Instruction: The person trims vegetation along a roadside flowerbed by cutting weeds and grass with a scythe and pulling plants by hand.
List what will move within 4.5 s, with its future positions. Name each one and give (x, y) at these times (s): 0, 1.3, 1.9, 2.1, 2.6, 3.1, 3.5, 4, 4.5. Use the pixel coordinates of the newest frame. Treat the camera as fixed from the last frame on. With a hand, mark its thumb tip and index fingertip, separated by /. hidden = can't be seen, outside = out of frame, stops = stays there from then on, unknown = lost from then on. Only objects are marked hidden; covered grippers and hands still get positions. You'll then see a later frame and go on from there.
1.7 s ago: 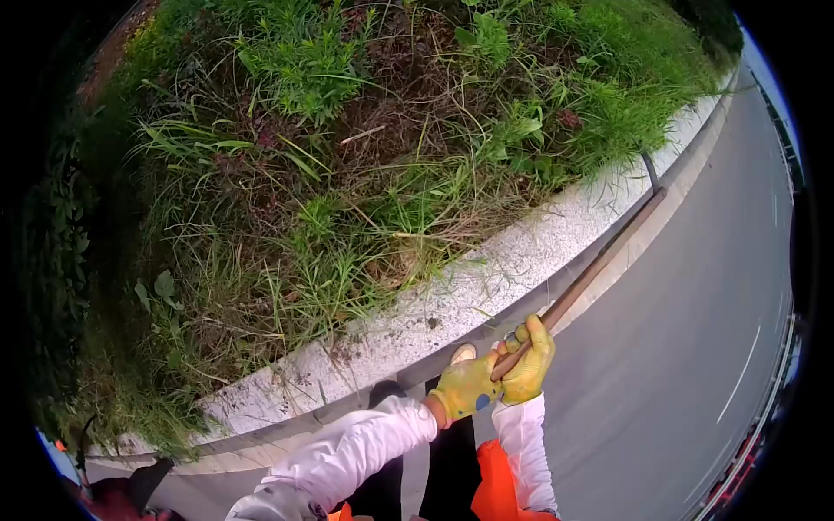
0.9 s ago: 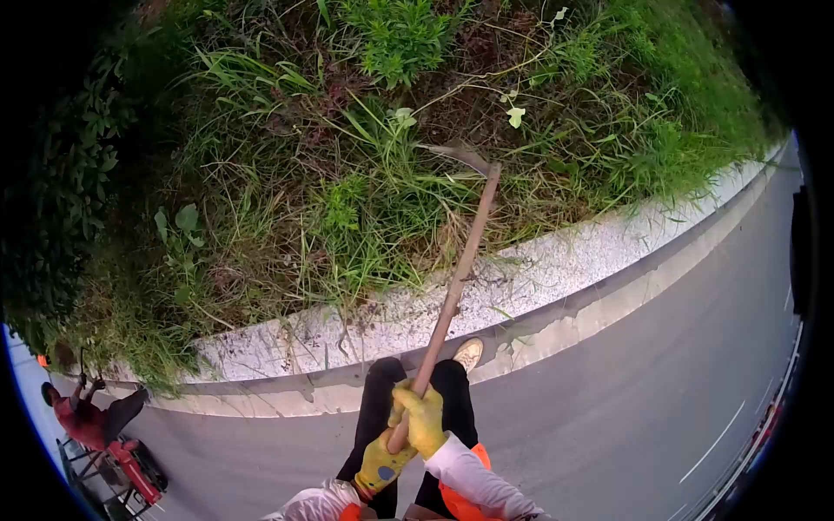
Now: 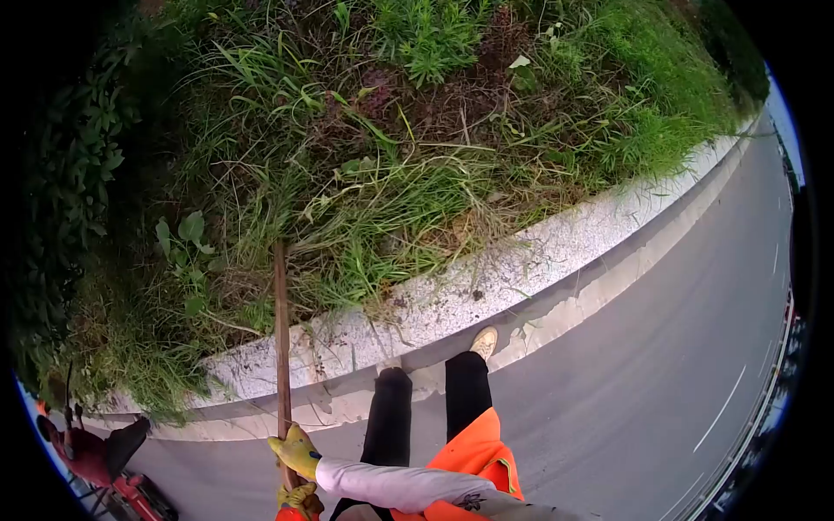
wooden-handled scythe: (283, 358) (205, 307) (441, 314) (417, 301) (413, 210) (475, 219) (389, 291) (417, 163) (378, 179)
left hand: (319, 469)/(312, 462) (283, 440)/(283, 434) (397, 464)/(392, 442) (391, 455)/(393, 434) (404, 334)/(394, 322) (464, 363)/(444, 348) (404, 424)/(382, 404) (403, 267)/(393, 257) (398, 273)/(392, 271)
right hand: (272, 435)/(284, 436) (238, 403)/(244, 396) (383, 403)/(388, 405) (373, 392)/(375, 396) (381, 282)/(383, 292) (438, 304)/(442, 311) (367, 371)/(371, 374) (384, 211)/(390, 220) (366, 232)/(371, 239)

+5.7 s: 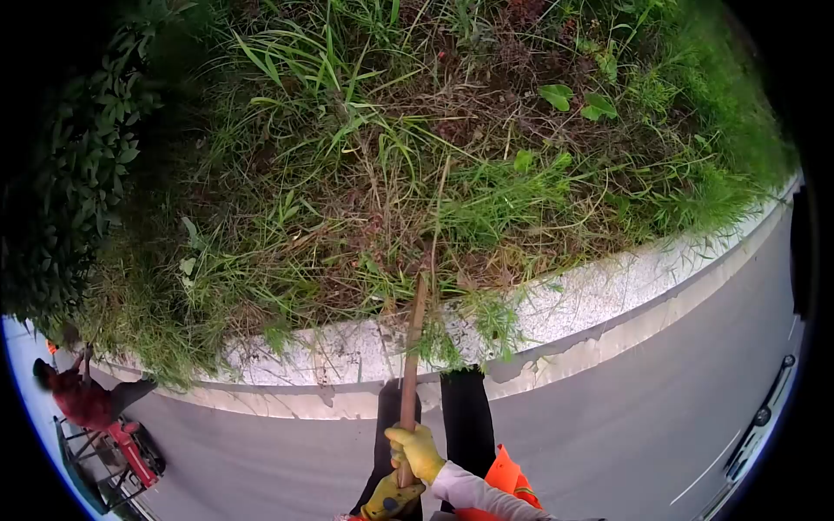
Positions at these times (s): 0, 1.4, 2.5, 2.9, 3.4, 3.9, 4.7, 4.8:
wooden-handled scythe: (410, 371) (401, 295) (439, 373) (285, 365) (236, 343) (400, 331) (217, 310) (222, 296)
left hand: (425, 477)/(420, 469) (386, 435)/(377, 416) (376, 466)/(375, 457) (295, 467)/(294, 467) (295, 466)/(301, 469) (387, 465)/(373, 449) (293, 471)/(294, 468) (291, 469)/(291, 466)
right hand: (389, 429)/(395, 429) (358, 386)/(365, 390) (380, 414)/(384, 420) (276, 421)/(287, 421) (263, 428)/(274, 417) (362, 411)/(365, 412) (228, 351)/(236, 356) (245, 364)/(254, 368)

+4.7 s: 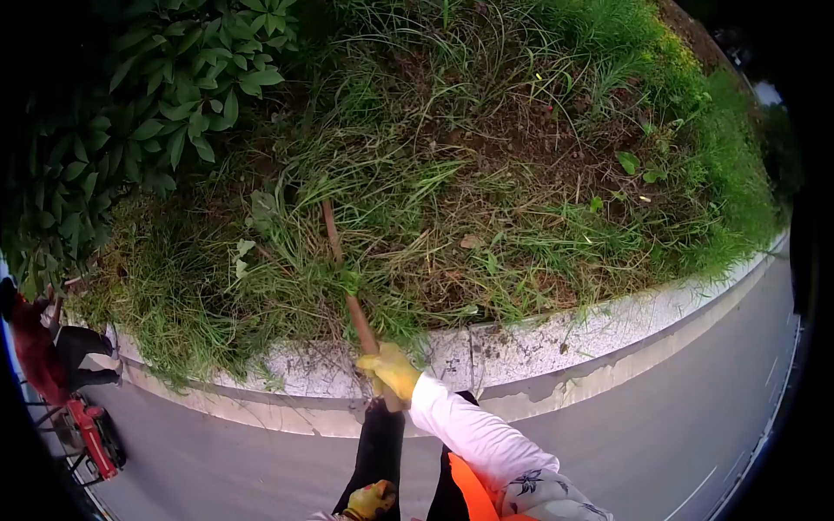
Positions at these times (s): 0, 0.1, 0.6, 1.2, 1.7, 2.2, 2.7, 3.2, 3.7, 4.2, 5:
wooden-handled scythe: (352, 300) (364, 283) (364, 230) (523, 221) (523, 233) (450, 216) (387, 211) (420, 182) (493, 302) (406, 280) (428, 282)
left hand: (391, 490)/(390, 487) (390, 488)/(388, 485) (381, 481)/(380, 480) (379, 476)/(379, 475) (377, 476)/(377, 476) (382, 475)/(382, 474) (383, 476)/(383, 478) (390, 468)/(390, 469) (404, 471)/(401, 474) (405, 478)/(402, 480) (388, 475)/(387, 478)
right hand: (362, 350)/(370, 357) (390, 365)/(397, 370) (362, 273)/(367, 279) (470, 266)/(472, 272) (484, 289)/(488, 294) (442, 274)/(449, 274) (402, 241)/(406, 244) (433, 203)/(425, 217) (485, 390)/(493, 398) (408, 358)/(415, 363) (432, 375)/(442, 376)

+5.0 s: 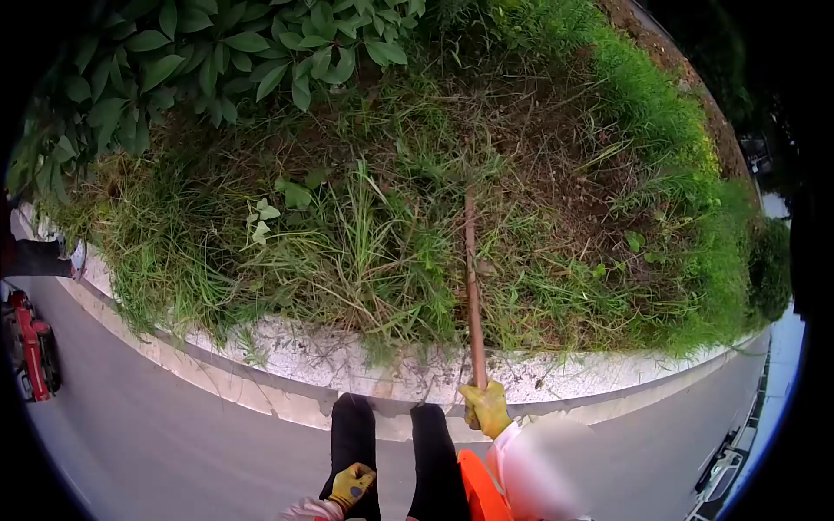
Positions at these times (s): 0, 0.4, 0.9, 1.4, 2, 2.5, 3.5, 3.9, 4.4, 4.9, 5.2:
wooden-handled scythe: (473, 300) (504, 225) (392, 323) (563, 325) (617, 512) (635, 471) (665, 393) (660, 394) (651, 385) (655, 374) (683, 378)
left hand: (373, 474)/(370, 476) (356, 476)/(354, 478) (347, 470)/(345, 471) (316, 475)/(315, 474) (397, 502)/(393, 499) (621, 516)/(613, 520) (649, 433)/(646, 434) (653, 444)/(649, 447) (650, 436)/(644, 436) (657, 410)/(651, 412) (665, 405)/(662, 402)
right hand: (457, 384)/(465, 386) (461, 257)/(464, 264) (382, 465)/(396, 461) (484, 458)/(493, 455) outside (588, 503)/(580, 500) (650, 405)/(647, 409) (654, 416)/(652, 418) (647, 405)/(646, 408) (648, 379)/(647, 382) (670, 381)/(668, 384)

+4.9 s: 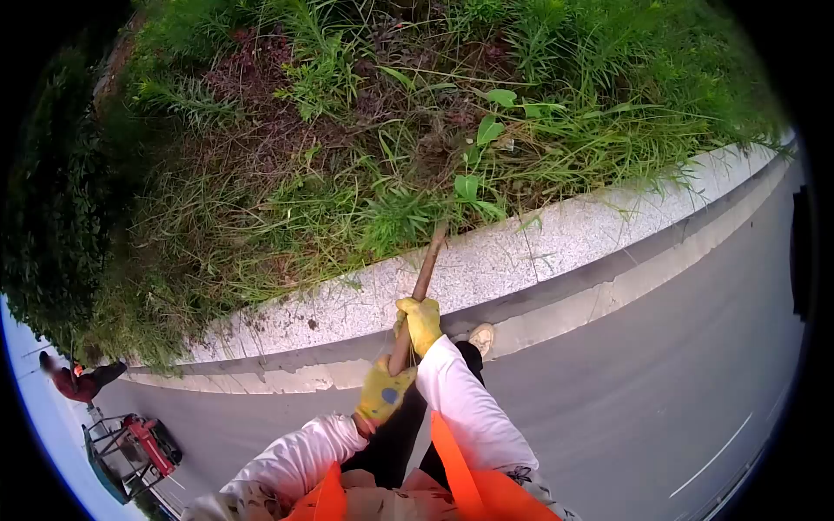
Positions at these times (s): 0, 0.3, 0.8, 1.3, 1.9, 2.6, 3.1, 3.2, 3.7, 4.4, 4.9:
wooden-handled scythe: (421, 287) (567, 269) (540, 261) (437, 256) (384, 254) (357, 221) (356, 227) (364, 174) (197, 20) (266, 45) (330, 230)
left hand: (419, 371)/(406, 371) (471, 355)/(458, 347) (464, 358)/(451, 347) (426, 378)/(416, 373) (391, 382)/(382, 379) (375, 289)/(369, 298) (362, 386)/(366, 379) (370, 351)/(376, 336) (404, 441)/(402, 436) (413, 436)/(412, 432) (409, 432)/(409, 428)
right hand: (402, 301)/(404, 307) (506, 287)/(502, 295) (492, 285)/(488, 290) (410, 300)/(412, 304) (365, 307)/(369, 311) (347, 238)/(355, 248) (335, 321)/(344, 319) (337, 304)/(347, 299) (225, 140)/(246, 136) (304, 215)/(318, 211) (362, 349)/(370, 348)

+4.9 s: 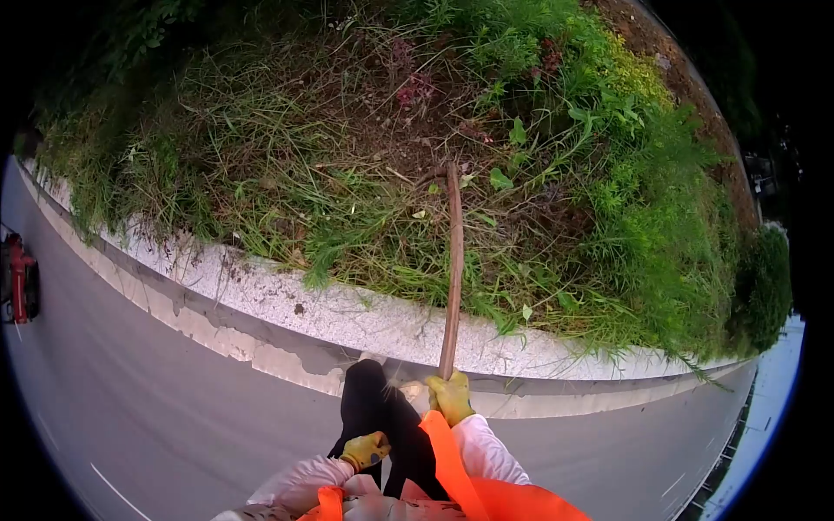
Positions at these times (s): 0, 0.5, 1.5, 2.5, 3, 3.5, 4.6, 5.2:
wooden-handled scythe: (455, 280) (594, 333) (606, 410) (604, 311) (593, 317) (574, 323) (570, 329) (581, 324)
leafy green weed: hidden hidden (647, 312) (647, 312) (647, 312) (650, 322) (632, 310) (604, 341)
left hand: (389, 448)/(383, 445) (415, 427)/(407, 425) (567, 447)/(562, 443) (594, 394)/(590, 396) (605, 400)/(603, 404) (594, 413)/(591, 416) (595, 415)/(592, 419) (599, 409)/(596, 413)
right hand: (430, 376)/(435, 378) (519, 389)/(519, 393) (589, 413)/(587, 416) (604, 363)/(612, 362) (602, 316)/(596, 316) (643, 331)/(638, 329) (613, 312)/(613, 307) (613, 317)/(613, 315)

